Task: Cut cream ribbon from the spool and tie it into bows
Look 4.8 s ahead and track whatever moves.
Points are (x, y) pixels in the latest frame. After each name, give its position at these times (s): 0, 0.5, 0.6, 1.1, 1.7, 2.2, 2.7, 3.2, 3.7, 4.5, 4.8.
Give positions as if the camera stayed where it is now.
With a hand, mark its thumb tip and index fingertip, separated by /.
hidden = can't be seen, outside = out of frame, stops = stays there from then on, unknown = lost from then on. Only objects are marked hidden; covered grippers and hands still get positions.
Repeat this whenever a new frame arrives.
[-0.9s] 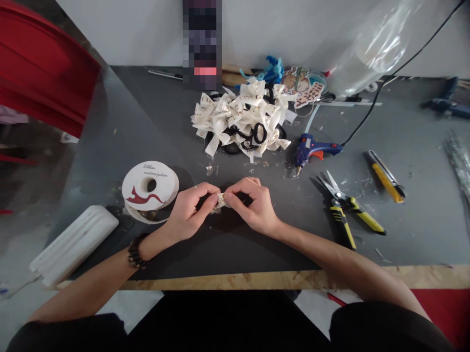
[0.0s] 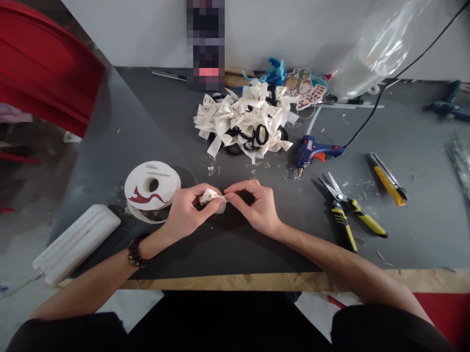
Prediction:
cream ribbon bow: (215, 198) (222, 197) (222, 192) (221, 196) (222, 189) (222, 200) (224, 202) (223, 201) (223, 200) (220, 203) (220, 202)
left hand: (222, 198)/(220, 199) (225, 198)/(224, 193) (224, 196)/(222, 190) (223, 196)/(221, 197) (218, 191)/(215, 194) (222, 194)/(219, 195) (220, 197)/(221, 197) (219, 193)/(221, 197) (218, 191)/(217, 195) (217, 200)/(214, 200) (216, 200)/(214, 199)
right hand: (227, 194)/(226, 193) (232, 188)/(229, 184) (237, 185)/(233, 182) (223, 196)/(224, 194) (229, 191)/(232, 175) (229, 195)/(229, 186) (228, 198)/(225, 189) (228, 198)/(222, 189) (229, 193)/(230, 182) (223, 199)/(227, 183) (223, 199)/(229, 184)

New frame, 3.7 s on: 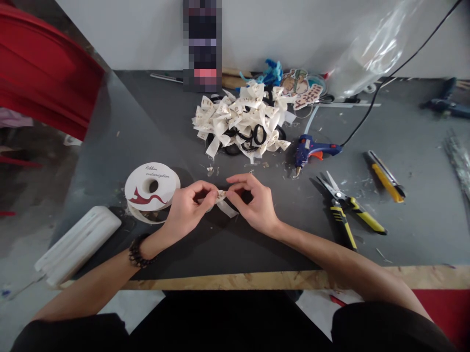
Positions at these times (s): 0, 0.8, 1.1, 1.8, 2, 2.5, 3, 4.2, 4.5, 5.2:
left hand: (217, 191)/(216, 195) (216, 200)/(213, 200) (215, 200)/(213, 199) (218, 198)/(220, 200) (221, 199)/(217, 199) (215, 192)/(218, 181) (227, 203)/(219, 181) (224, 200)/(221, 195) (224, 203)/(214, 186) (220, 203)/(214, 185)
right hand: (228, 193)/(229, 182) (222, 199)/(226, 183) (222, 199)/(227, 184) (225, 196)/(225, 185) (225, 195)/(221, 189) (222, 197)/(224, 187) (227, 191)/(229, 190) (220, 199)/(222, 192) (224, 196)/(226, 198) (226, 193)/(228, 195)

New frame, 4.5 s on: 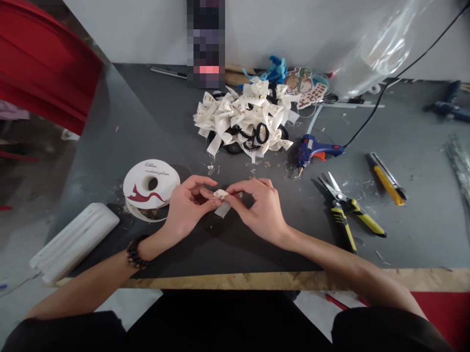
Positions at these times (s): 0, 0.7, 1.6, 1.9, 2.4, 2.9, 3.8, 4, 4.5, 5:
cream ribbon bow: (221, 200) (224, 197) (222, 196) (224, 199) (236, 212) (246, 225) (236, 222) (235, 216) (234, 220) (231, 220)
blue hot glue gun with orange trigger: (316, 151) (316, 151) (316, 151) (316, 151) (316, 151) (323, 144) (344, 125) (295, 148) (267, 174) (255, 180)
left hand: (224, 202)/(215, 184) (221, 202)/(214, 184) (224, 202)/(217, 189) (225, 203)/(222, 198) (233, 219)/(236, 210) (236, 231)/(248, 225) (229, 227)/(241, 231) (230, 225)/(239, 229) (220, 220)/(229, 229) (222, 223)/(232, 229)
right hand: (224, 195)/(227, 197) (227, 192)/(229, 194) (232, 191)/(234, 182) (235, 192)/(237, 180) (313, 157)/(322, 142) unknown

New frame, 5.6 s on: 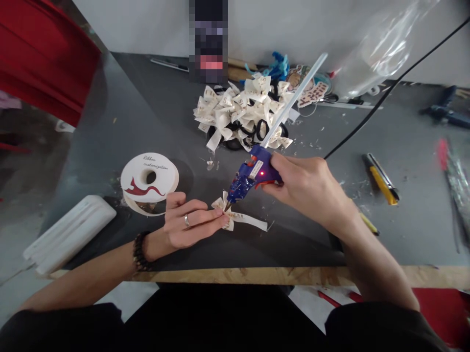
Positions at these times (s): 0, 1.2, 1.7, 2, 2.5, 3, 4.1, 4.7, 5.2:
cream ribbon bow: (228, 213) (230, 213) (231, 212) (230, 210) (228, 206) (223, 200) (233, 152) (231, 156) (235, 154)
blue hot glue gun with orange trigger: (254, 173) (271, 162) (339, 142) (337, 143) (332, 145) stops
left hand: (222, 211)/(228, 219) (222, 210)/(228, 219) (223, 207)/(231, 216) (224, 205)/(227, 209) (219, 201)/(229, 209) (222, 202)/(221, 209) (220, 193)/(225, 189) (221, 198)/(229, 197) (221, 200)/(227, 202)
right hand: (267, 180)/(274, 180) (277, 170)/(285, 171) (340, 150)/(354, 145) unknown

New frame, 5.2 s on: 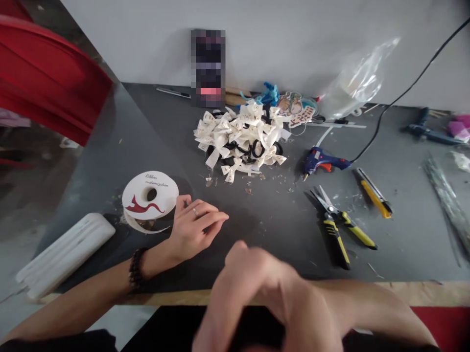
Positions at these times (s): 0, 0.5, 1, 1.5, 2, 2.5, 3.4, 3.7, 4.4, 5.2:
white spool of cream ribbon: (151, 197) (151, 197) (151, 197) (172, 212) (186, 202) (189, 200) (189, 199) (187, 208) (194, 200) (176, 196)
left hand: (219, 215)/(225, 218) (220, 218)/(228, 219) (156, 230)/(169, 199) (184, 225)/(198, 206) (151, 228)/(157, 208) (159, 220)/(159, 204) (196, 237)/(197, 236) (203, 239)/(217, 231) (183, 210)/(214, 192) (172, 208)/(195, 192)

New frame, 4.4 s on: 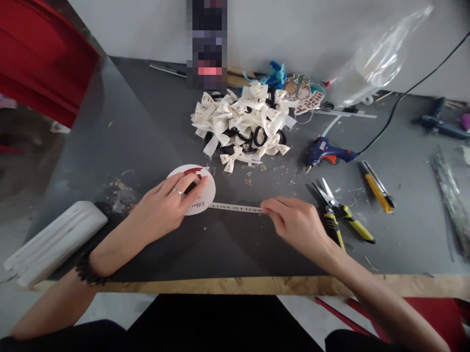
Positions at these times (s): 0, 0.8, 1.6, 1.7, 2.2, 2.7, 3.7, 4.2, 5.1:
white spool of cream ribbon: (189, 190) (171, 185) (169, 187) (168, 186) (161, 186) (154, 184) stops
yellow and black scissors: (336, 210) (336, 210) (336, 210) (336, 210) (336, 210) (336, 210) (309, 276) (219, 260) (211, 242)
left hand: (179, 200)/(211, 181) (167, 197)/(191, 181) (166, 200)/(188, 174) (165, 198)/(190, 174) (188, 207)/(196, 186) (200, 200)/(191, 208) (208, 198)/(201, 205) (208, 198)/(200, 206) (212, 207)/(203, 214)
right hand: (271, 207)/(263, 213) (294, 201)/(293, 202) (325, 201)/(327, 201) (325, 202)/(327, 202) (335, 191)/(335, 181) (339, 201)/(356, 181) (319, 303)/(293, 261) (219, 280)/(215, 253) (207, 260)/(208, 234)

